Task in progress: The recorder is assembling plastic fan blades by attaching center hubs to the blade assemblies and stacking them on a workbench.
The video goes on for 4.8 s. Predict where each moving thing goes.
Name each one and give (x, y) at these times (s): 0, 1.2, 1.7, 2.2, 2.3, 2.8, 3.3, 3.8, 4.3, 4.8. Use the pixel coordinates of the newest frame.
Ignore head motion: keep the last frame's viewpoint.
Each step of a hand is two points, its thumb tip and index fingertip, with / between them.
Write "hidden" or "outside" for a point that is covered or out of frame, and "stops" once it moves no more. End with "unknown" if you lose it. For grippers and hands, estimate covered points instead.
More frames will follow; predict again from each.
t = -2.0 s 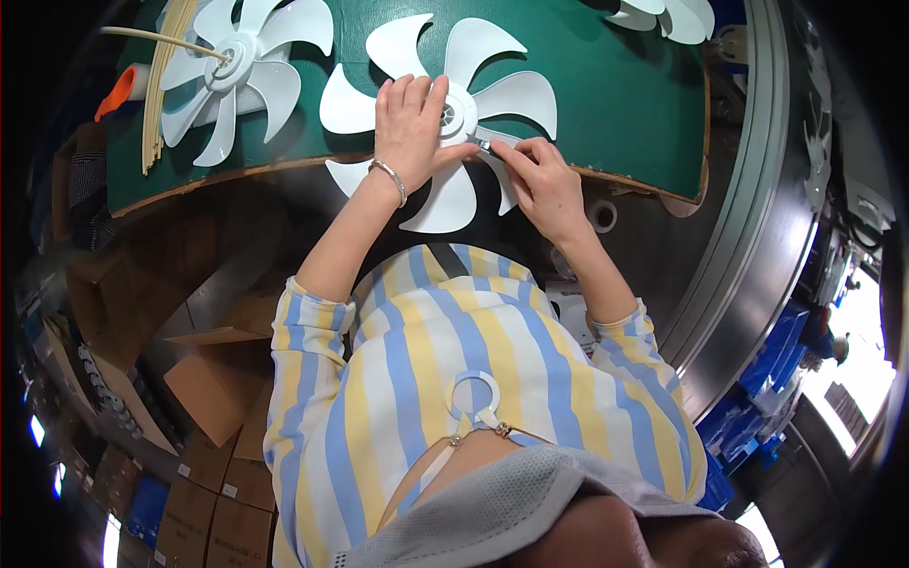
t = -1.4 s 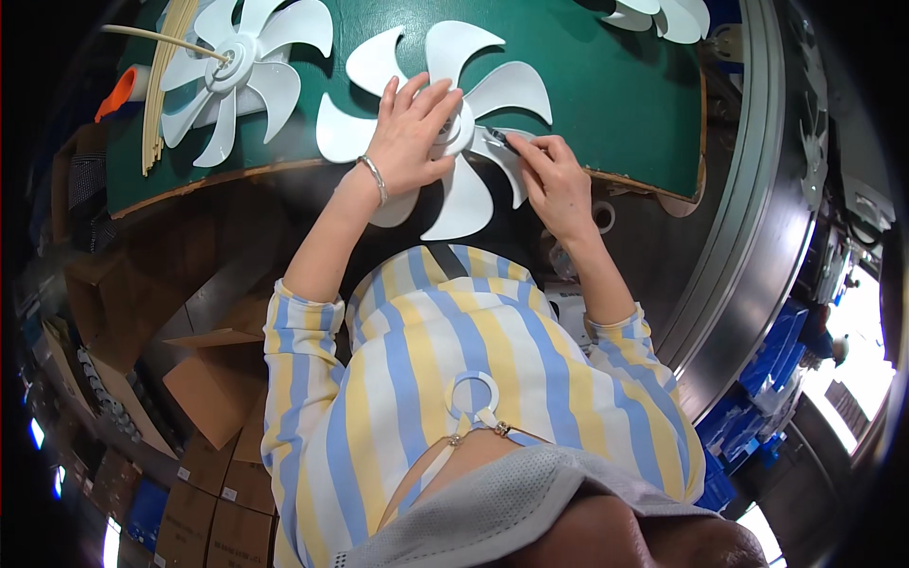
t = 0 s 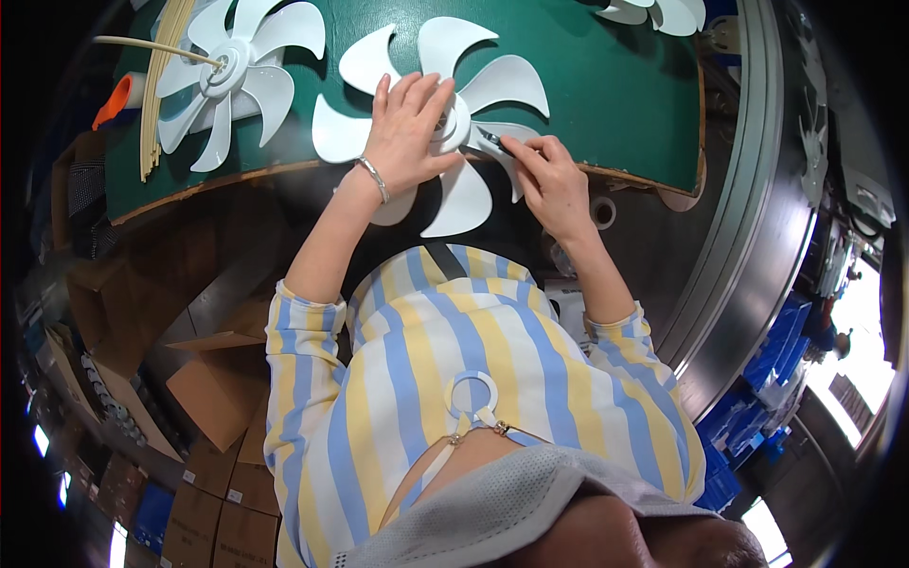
left hand: (457, 157)/(452, 85) (467, 141)/(443, 81) (467, 147)/(442, 78) (465, 142)/(439, 81) (465, 142)/(440, 80) (470, 149)/(442, 80) (464, 147)/(443, 83) (464, 144)/(443, 83) (452, 153)/(452, 86) (463, 127)/(441, 86)

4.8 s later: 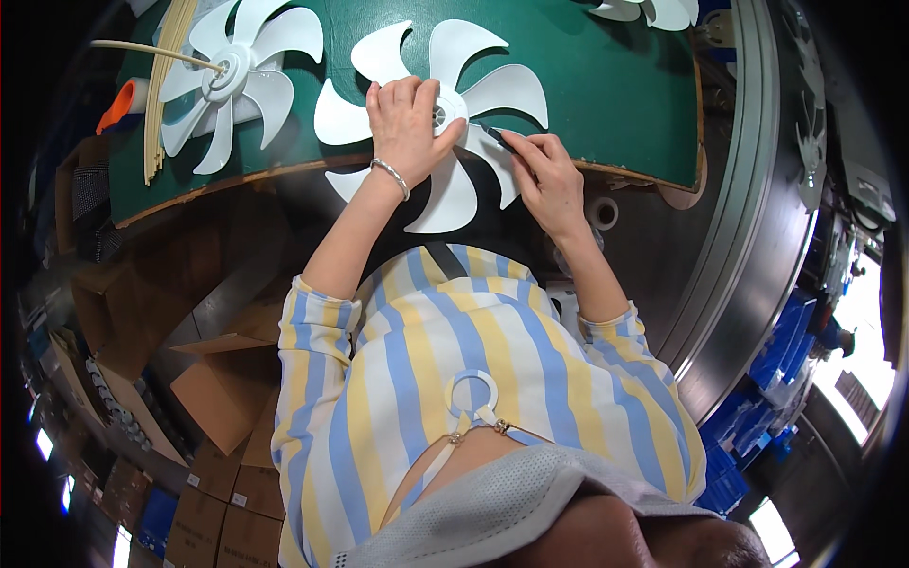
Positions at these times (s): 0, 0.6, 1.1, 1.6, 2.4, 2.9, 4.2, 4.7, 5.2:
white plastic fan blade: (438, 115) (447, 110) hidden hidden hidden (216, 74) (215, 63) stops
white plastic fan blade: hidden hidden (839, 208) (839, 208) (839, 208) (839, 208) (835, 190) (803, 151) (815, 81)
black utility knife: (501, 139) (561, 134) hidden hidden hidden (284, 67) (805, 185) (780, 195) (776, 175)
left hand: (460, 124)/(437, 84) (401, 50)/(391, 36) unknown
right hand: (515, 161)/(507, 138) (545, 143)/(548, 133) unknown

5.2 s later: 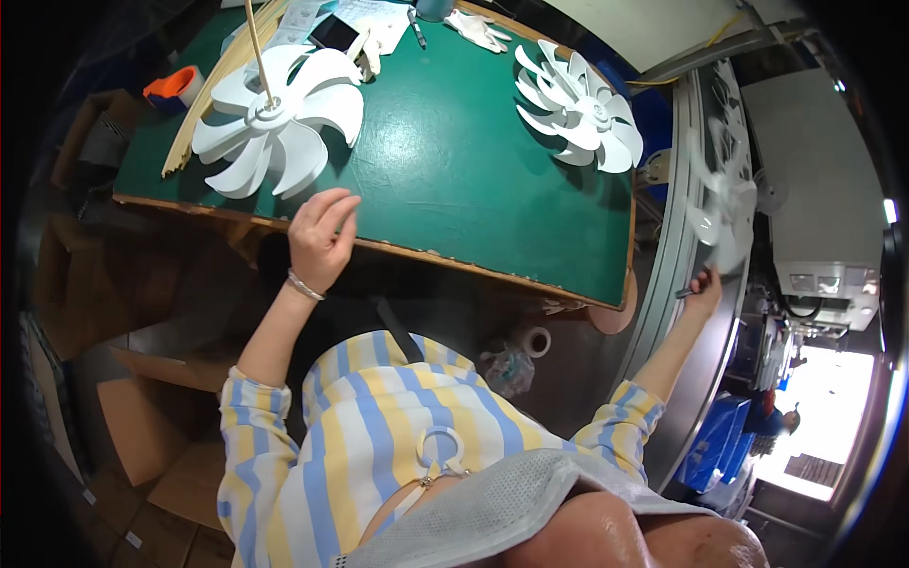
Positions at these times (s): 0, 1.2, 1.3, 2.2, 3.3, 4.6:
white plastic fan blade: (724, 196) (433, 214) stops
black utility knife: (693, 290) (488, 246) (474, 252) (458, 264) (467, 254) (457, 257)
left hand: (351, 215)/(355, 201) (429, 246)/(426, 194) (422, 253)/(432, 203) (432, 263)/(434, 198) stops
right hand: (713, 267)/(707, 267) (489, 259)/(489, 241) (481, 264)/(480, 246) (467, 279)/(465, 260) (473, 275)/(473, 256) (464, 277)/(463, 258)

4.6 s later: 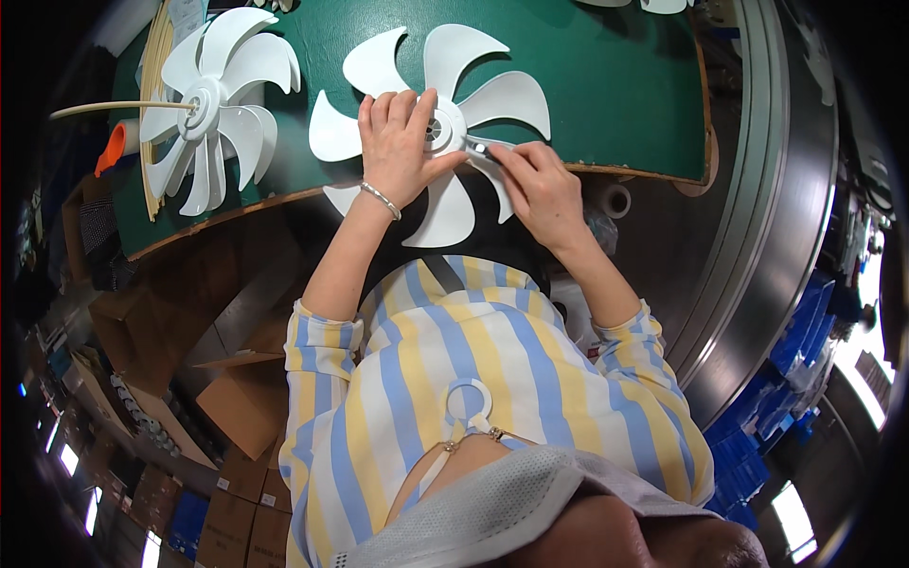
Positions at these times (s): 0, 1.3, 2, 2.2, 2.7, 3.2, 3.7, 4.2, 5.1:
black utility knife: (487, 153) (499, 150) (483, 163) (483, 161) (485, 159) (488, 165) (491, 165) (541, 166) hidden
left hand: (459, 157)/(435, 94) (458, 162)/(439, 97) (462, 164)/(436, 99) (461, 162)/(437, 101) (462, 159)/(434, 99) (459, 171)/(434, 100) (462, 161)/(437, 103) (404, 88)/(403, 81) unknown
right hand: (503, 174)/(495, 153) (511, 174)/(503, 152) (499, 182)/(490, 161) (499, 181)/(491, 160) (502, 178)/(494, 157) (504, 183)/(497, 163) (501, 185)/(496, 161) (526, 172)/(534, 153) unknown

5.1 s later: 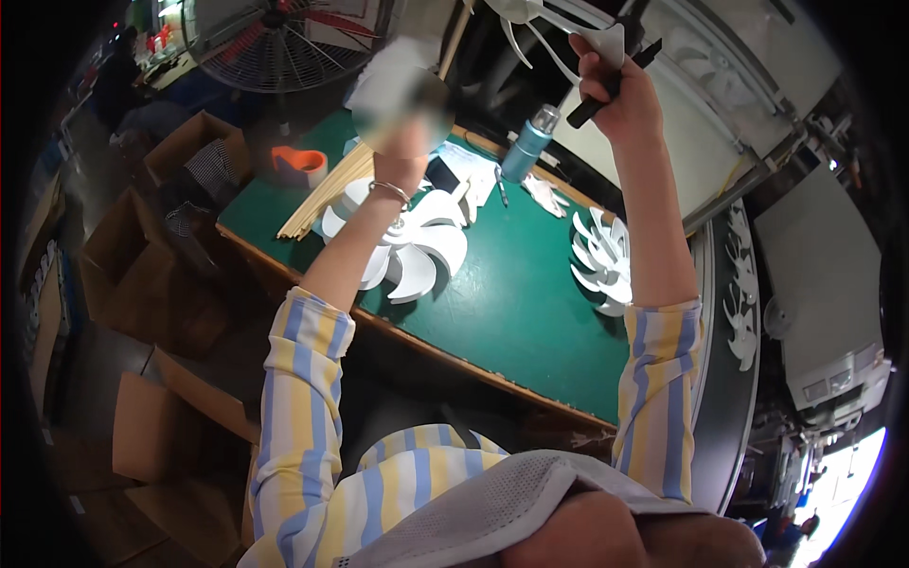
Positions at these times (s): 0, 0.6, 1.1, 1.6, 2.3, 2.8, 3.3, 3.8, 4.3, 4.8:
white plastic fan blade: (518, 6) (477, 5) (405, 169) (390, 219) stops
white plastic fan blade: (615, 263) (615, 263) (615, 263) (615, 263) (629, 265) (577, 292) (510, 338) (510, 325) (513, 334) (510, 336)
black utility knife: (614, 84) (598, 55) (459, 206) (418, 263) (627, 309) (584, 368) (573, 382) (528, 361) (518, 369) (514, 373)
left hand: (423, 126)/(419, 128) (423, 128)/(417, 131) (374, 271)/(371, 251) (363, 288)/(370, 276) (357, 328)/(364, 318) (464, 332)/(471, 316) (477, 360)/(505, 335) (495, 357)/(494, 314) (493, 370)/(506, 327) (501, 375)/(499, 323)
right hand: (610, 52)/(587, 37) (562, 28)/(542, 16) (439, 211)/(441, 191) (410, 269)/(415, 244) (616, 298)/(615, 306) (564, 362)/(562, 368) (564, 387)/(575, 374) (531, 374)/(530, 358) (525, 383)/(524, 369) (522, 388)/(520, 372)

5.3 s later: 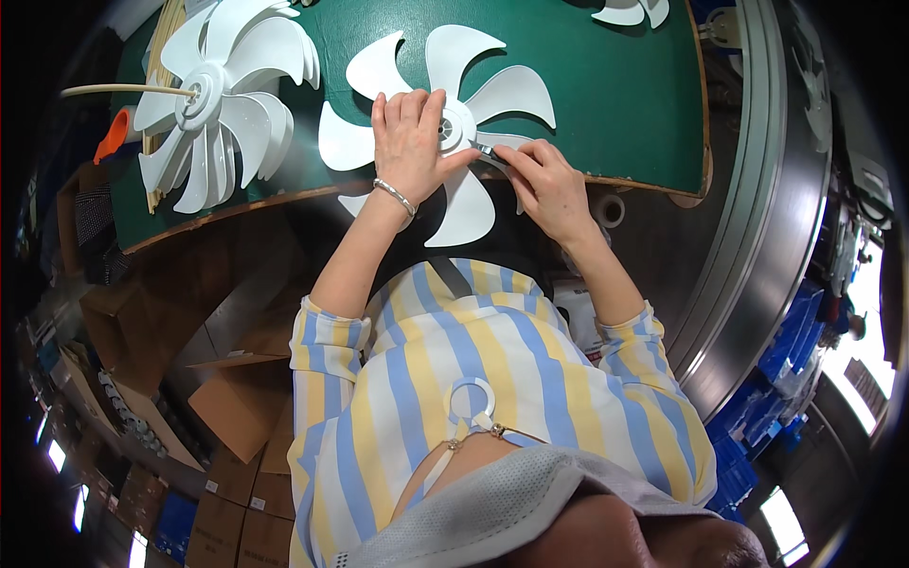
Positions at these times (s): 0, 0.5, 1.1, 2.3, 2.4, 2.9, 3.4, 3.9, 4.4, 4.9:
black utility knife: (491, 153) (499, 155) (488, 156) (490, 158) (488, 158) (499, 149) (486, 162) (487, 163) (486, 160) (513, 143)
right hand: (510, 174)/(500, 151) (518, 176)/(508, 155) (504, 175)/(496, 157) (507, 178)/(497, 158) (506, 177)/(496, 157) (515, 173)/(506, 153) (506, 182)/(495, 161) (505, 181)/(495, 162) (505, 178)/(495, 160) (528, 168)/(520, 146)

